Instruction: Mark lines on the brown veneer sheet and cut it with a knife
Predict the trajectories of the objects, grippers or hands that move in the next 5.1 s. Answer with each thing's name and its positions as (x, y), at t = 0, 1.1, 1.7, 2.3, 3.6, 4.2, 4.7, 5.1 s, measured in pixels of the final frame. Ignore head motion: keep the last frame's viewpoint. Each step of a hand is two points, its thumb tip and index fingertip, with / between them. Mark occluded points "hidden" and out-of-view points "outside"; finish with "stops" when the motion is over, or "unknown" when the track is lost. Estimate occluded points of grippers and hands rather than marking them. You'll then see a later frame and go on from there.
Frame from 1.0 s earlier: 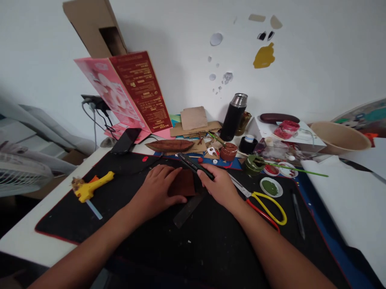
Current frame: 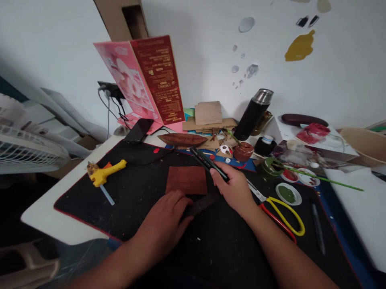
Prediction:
brown veneer sheet: (187, 180) (190, 178) (188, 176) (185, 169) stops
dark green craft knife: (210, 164) (207, 166) (203, 169) (201, 172) (198, 185) (195, 183) stops
clear plastic ruler: (200, 205) (200, 215) stops
left hand: (188, 215)/(192, 208) (180, 194)/(178, 167) (186, 195)/(178, 166) (178, 185)/(174, 167) (168, 188)/(176, 180) stops
right hand: (212, 168)/(206, 163) (209, 171)/(204, 167) (206, 174)/(200, 170) (205, 176)/(200, 172) (202, 189)/(197, 185) (198, 188)/(194, 183) stops

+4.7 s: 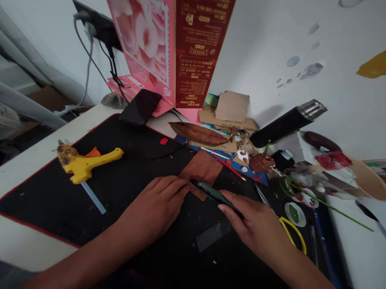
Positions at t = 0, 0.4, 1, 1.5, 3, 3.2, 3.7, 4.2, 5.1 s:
dark green craft knife: (216, 197) (216, 197) (215, 197) (214, 196) (214, 196) (214, 196) (227, 202) (226, 205) (225, 206)
right hand: (223, 205)/(213, 194) (222, 205)/(213, 194) (220, 206)/(213, 194) (221, 204)/(214, 192) (222, 206)/(215, 192) (222, 206)/(213, 193) (236, 211)/(226, 200) (236, 213)/(226, 203) (233, 215)/(225, 202)

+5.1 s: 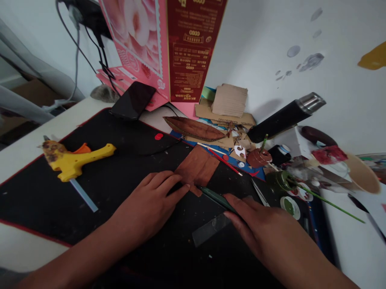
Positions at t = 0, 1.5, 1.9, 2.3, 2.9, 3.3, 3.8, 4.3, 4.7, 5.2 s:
brown veneer sheet: (197, 169) (193, 169) (198, 179) (201, 173) stops
dark green craft knife: (221, 201) (230, 177) (236, 174) (236, 176) (235, 177) (236, 175) (241, 173) (239, 172) stops
clear plastic ruler: (212, 229) (212, 229) (212, 229) (211, 220) (213, 208) (210, 216) (214, 202) (215, 195) (217, 197) (213, 194)
left hand: (172, 194)/(188, 188) (179, 190)/(185, 175) (192, 213)/(197, 203) (199, 230)/(202, 222) (202, 213)/(203, 206) (187, 225)/(187, 216) (193, 202)/(194, 191) (197, 195)/(198, 186) (199, 215)/(205, 202) (199, 214)/(204, 199)
right hand: (229, 211)/(221, 197) (234, 186)/(226, 178) (240, 182)/(229, 180) (241, 184)/(228, 180) (239, 184)/(226, 178) (241, 183)/(229, 172) (247, 181)/(233, 173) (244, 182)/(231, 171) (241, 180)/(229, 172) (240, 180)/(229, 172)

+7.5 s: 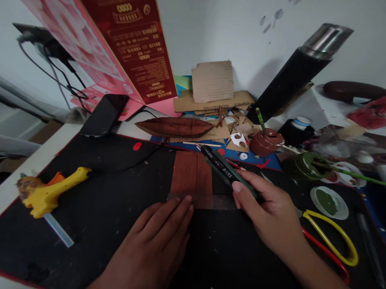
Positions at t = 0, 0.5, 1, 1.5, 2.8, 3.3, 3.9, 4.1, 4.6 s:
dark green craft knife: (229, 173) (227, 173) (223, 176) (220, 194) (217, 202) (214, 204) (215, 202) (215, 202) (225, 203)
right hand: (233, 182)/(224, 176) (231, 183)/(224, 179) (229, 185)/(219, 176) (229, 205)/(217, 193) (232, 213)/(218, 198) (228, 215)/(219, 197) (238, 211)/(219, 195) (241, 211)/(220, 195) (241, 211)/(230, 197)

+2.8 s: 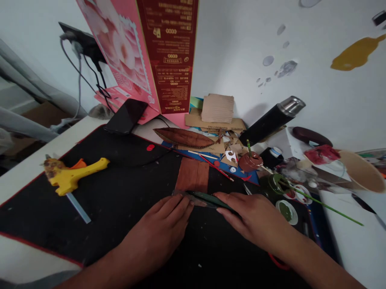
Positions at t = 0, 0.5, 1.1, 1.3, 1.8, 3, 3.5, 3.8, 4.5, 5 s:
right hand: (221, 208)/(212, 198) (219, 209)/(213, 197) (225, 208)/(213, 195) (227, 208)/(214, 195) (228, 207)/(221, 198) (222, 209)/(215, 197) (227, 209)/(213, 196) (229, 209)/(213, 195) (229, 207)/(216, 197) (226, 209)/(217, 198)

